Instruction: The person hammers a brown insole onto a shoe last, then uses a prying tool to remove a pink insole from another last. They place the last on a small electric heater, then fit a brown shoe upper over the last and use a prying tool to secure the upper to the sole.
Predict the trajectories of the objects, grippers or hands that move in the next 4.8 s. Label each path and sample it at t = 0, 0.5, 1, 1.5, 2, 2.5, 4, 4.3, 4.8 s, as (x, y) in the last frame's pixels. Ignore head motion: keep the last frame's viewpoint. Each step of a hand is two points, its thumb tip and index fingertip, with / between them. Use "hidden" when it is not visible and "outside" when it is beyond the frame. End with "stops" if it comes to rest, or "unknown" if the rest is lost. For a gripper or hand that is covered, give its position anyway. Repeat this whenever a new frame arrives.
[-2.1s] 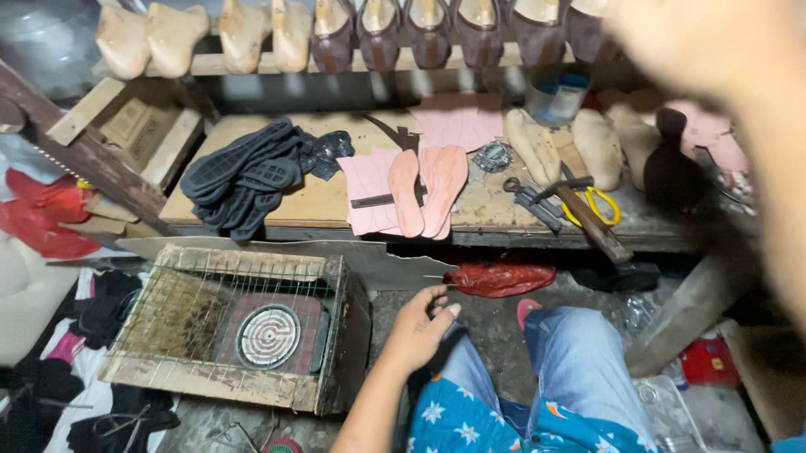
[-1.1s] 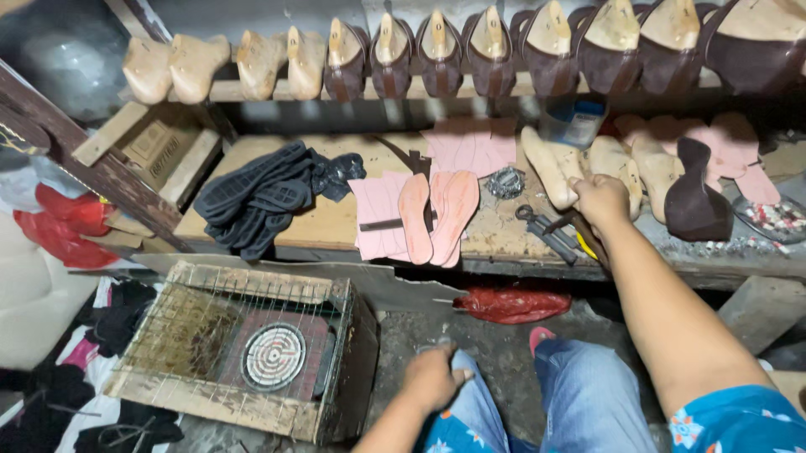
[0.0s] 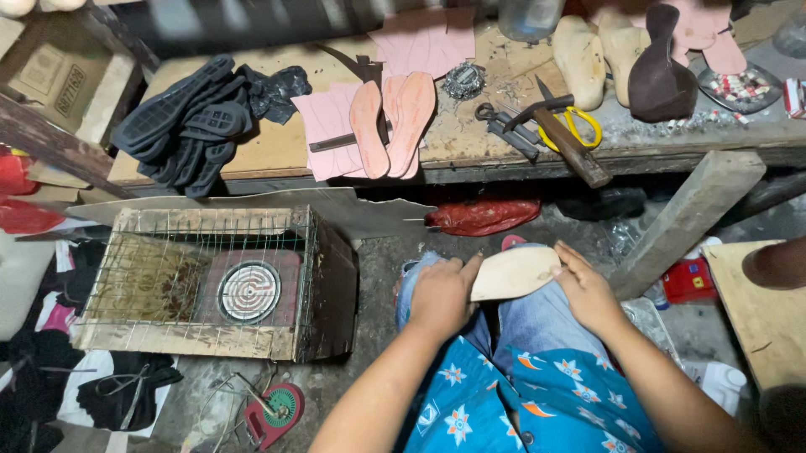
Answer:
pale wooden shoe last: (514, 273) (512, 278) (488, 283) (489, 280) (488, 279) (497, 301) (502, 287) stops
brown insole with pink underside: (412, 123) (412, 123) (410, 115) (377, 92) (445, 149) (487, 260) (458, 295) (458, 299) (462, 285)
wooden-handled cobbler's hammer: (565, 142) (565, 142) (565, 142) (565, 142) (565, 142) (565, 142) (593, 276) (608, 282) (624, 269)
left hand: (473, 296)/(479, 255) (485, 283)/(472, 259) (420, 164)/(401, 144) (399, 131)/(388, 119) (420, 192)/(438, 182) (442, 278)/(461, 274) (431, 245)/(444, 238) (448, 268)/(456, 264) (472, 294)/(471, 285)
right hand: (551, 269)/(551, 245) (516, 293)/(524, 249) (513, 294)/(523, 249) (512, 294)/(523, 249) (512, 293)/(522, 247) (534, 304)/(530, 283) (559, 299)/(545, 297) (588, 306)/(570, 293) (609, 307)/(584, 288)

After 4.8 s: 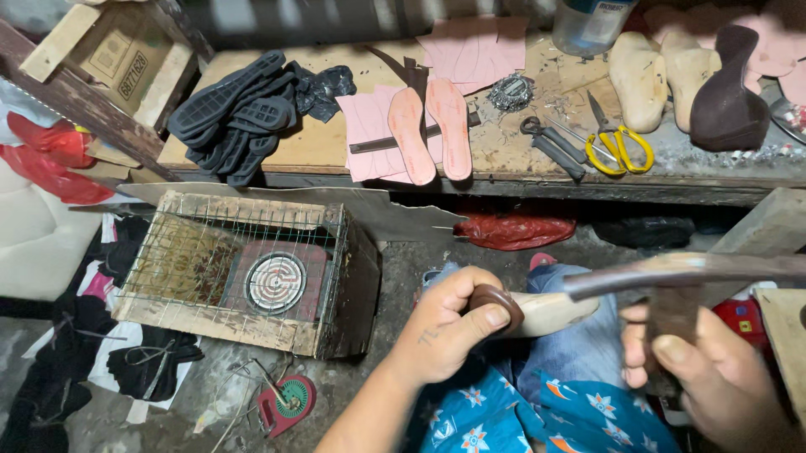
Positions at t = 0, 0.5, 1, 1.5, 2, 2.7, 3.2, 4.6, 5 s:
brown insole with pink underside: (496, 306) (488, 317) (511, 328) (462, 212) (454, 224) (480, 220) (488, 294) (513, 318) (508, 318)
wooden-handled cobbler's hammer: (674, 308) (661, 294) (634, 316) (672, 312) (595, 337) (654, 333) (588, 338) (645, 288) (608, 312)
left hand: (505, 315)/(503, 305) (523, 340)/(519, 328) (491, 286)/(498, 276) (362, 222)/(367, 216) (480, 276)/(488, 268) (498, 303)/(507, 277) (443, 261)/(449, 249) (530, 334)/(524, 325) (491, 287)/(492, 277)
right hand: (649, 344)/(622, 320) (649, 331)/(638, 321) (618, 353)/(588, 331) (643, 338)/(631, 311) (582, 352)/(572, 332) (603, 349)/(588, 336) (551, 373)/(553, 345) (640, 330)/(623, 308) (617, 324)/(596, 307)

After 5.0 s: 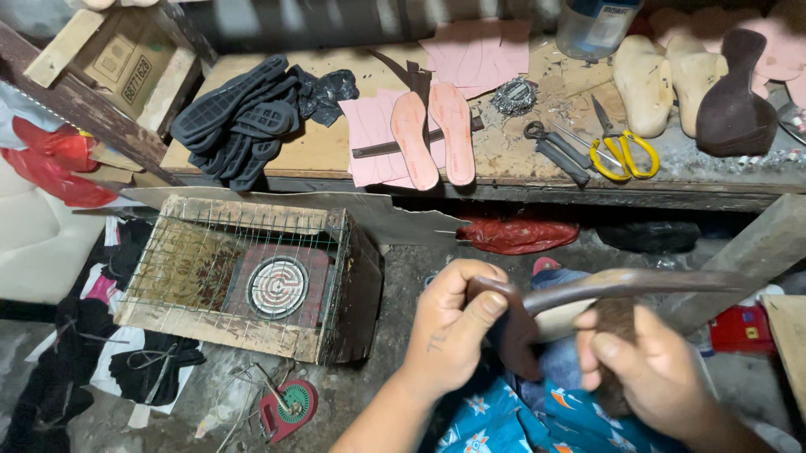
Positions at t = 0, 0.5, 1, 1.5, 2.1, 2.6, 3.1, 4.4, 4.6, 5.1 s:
pale wooden shoe last: (554, 321) (554, 321) (554, 321) (554, 321) (554, 321) (554, 321) (554, 321) (519, 314) (509, 315) (507, 313)
brown insole with pink underside: (513, 327) (466, 291) (429, 251) (448, 260) (474, 261) (478, 258) (494, 276) (551, 306) (536, 303) (529, 303)
wooden-handled cobbler's hammer: (615, 321) (669, 299) (634, 346) (640, 346) (620, 335) (614, 191) (611, 143) (632, 159) stops
left hand: (496, 296)/(496, 284) (452, 264)/(444, 246) (471, 279)/(479, 267) (481, 300)/(490, 278) (501, 324)/(515, 300) (514, 320)/(514, 298) (516, 341)/(517, 311) (489, 329)/(481, 280) stops
right hand: (624, 333)/(602, 315) (649, 319)/(635, 295) (596, 351)/(582, 341) (609, 352)/(593, 338) (613, 342)/(600, 338) (610, 208)/(616, 174) (596, 149)/(607, 127) (547, 336)/(538, 288) (533, 332)/(519, 286) (526, 335)/(511, 288)

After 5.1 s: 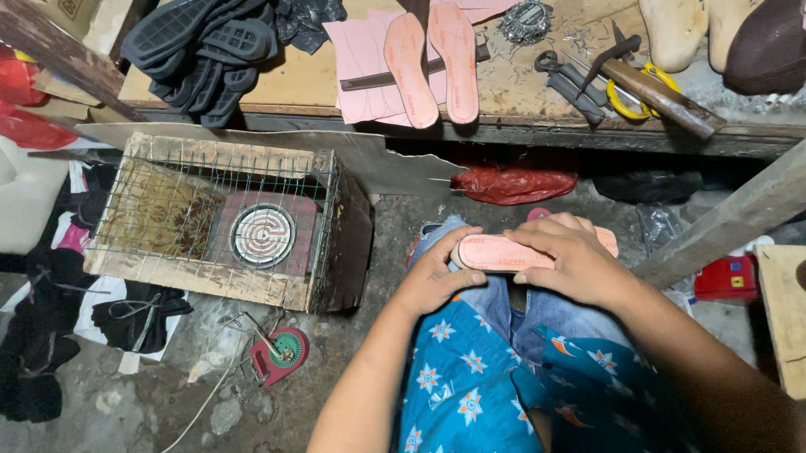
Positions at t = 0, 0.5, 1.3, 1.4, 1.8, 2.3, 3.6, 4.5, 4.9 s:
pale wooden shoe last: (510, 260) (517, 262) (517, 244) (512, 245) (507, 244) (510, 245) (511, 261) stops
brown insole with pink underside: (529, 252) (528, 256) (511, 269) (506, 271) (502, 271) (504, 271) (524, 251) (524, 254) (525, 259)
left hand: (483, 282)/(480, 232) (481, 257)/(472, 230) (439, 284)/(441, 255) (437, 286)/(437, 256) (434, 286)/(435, 257) (434, 287)/(435, 257) (478, 253)/(472, 232) (487, 286)/(478, 234) (488, 287)/(482, 243)
right hand: (523, 283)/(510, 237) (520, 285)/(507, 239) (592, 266)/(596, 248) (587, 270)/(590, 253) (583, 271)/(583, 258) (589, 264)/(588, 257) (509, 281)/(504, 237) (509, 282)/(502, 240) (514, 293)/(499, 245)

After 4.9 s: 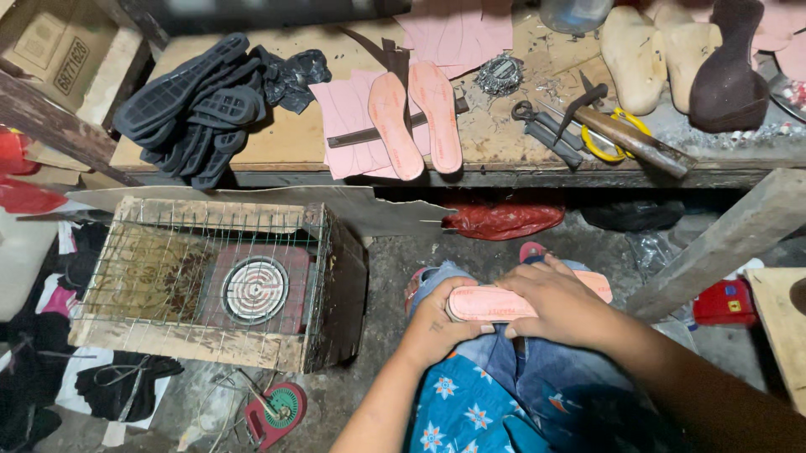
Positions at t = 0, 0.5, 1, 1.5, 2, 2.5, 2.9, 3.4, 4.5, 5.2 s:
pale wooden shoe last: (506, 312) (524, 291) (526, 286) (522, 305) (527, 310) (525, 310) hidden hidden (532, 312) (519, 313)
brown insole with pink underside: (521, 301) (533, 302) (534, 302) (538, 297) (545, 302) (543, 302) (553, 298) (561, 292) (537, 302) (536, 299)
wooden-handled cobbler's hammer: (627, 138) (627, 138) (627, 138) (627, 138) (627, 138) (627, 138) (627, 138) (627, 138) (627, 138) (533, 317)
left hand: (486, 332)/(477, 287) (491, 334)/(482, 289) (490, 333)/(482, 290) (495, 334)/(485, 289) (503, 334)/(489, 289) (499, 333)/(488, 289) (496, 331)/(489, 291) (499, 332)/(491, 297) (494, 335)/(484, 290) (491, 332)/(482, 286)
right hand: (514, 337)/(494, 288) (486, 161)/(477, 148) (469, 144)/(469, 139) (484, 291)/(480, 285) (483, 301)/(479, 297) (478, 301)/(474, 296) (476, 318)/(474, 306) (474, 308)/(474, 301) (540, 192)/(546, 166) (543, 349)/(550, 320)

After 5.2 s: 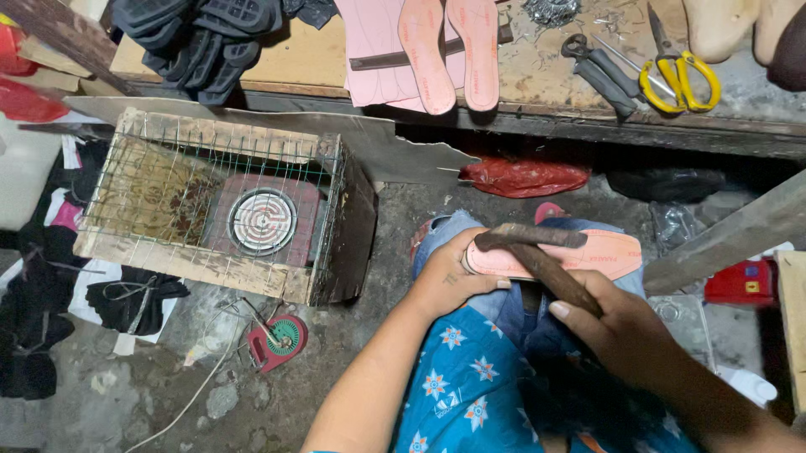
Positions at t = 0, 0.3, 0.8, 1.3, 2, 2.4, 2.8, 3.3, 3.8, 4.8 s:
pale wooden shoe last: (535, 269) (544, 266) (536, 270) (543, 273) (561, 265) (543, 317) (548, 325) (545, 327) (562, 320) (543, 263)
brown insole with pink underside: (557, 257) (557, 257) (555, 256) (549, 257) (546, 212) (529, 247) (529, 254) (526, 257) (554, 275) (536, 253)
wooden-handled cobbler's hammer: (552, 274) (532, 277) (560, 288) (636, 170) (698, 105) stops
left hand: (503, 286)/(500, 238) (503, 285)/(504, 237) (501, 284)/(499, 238) (497, 285)/(480, 241) (570, 286)/(582, 238) (484, 274)/(573, 287) (494, 276)/(572, 282) (494, 281)/(566, 279) (564, 340)/(581, 288) (577, 297)/(590, 258)
right hand: (556, 307)/(567, 279) (540, 313)/(550, 285) (551, 318)/(555, 280) (634, 211)/(656, 175) (655, 178)/(644, 142) (574, 281)/(577, 218) (578, 286)/(575, 223) (572, 286)/(561, 238) (623, 300)/(602, 256) (601, 289)/(602, 261)

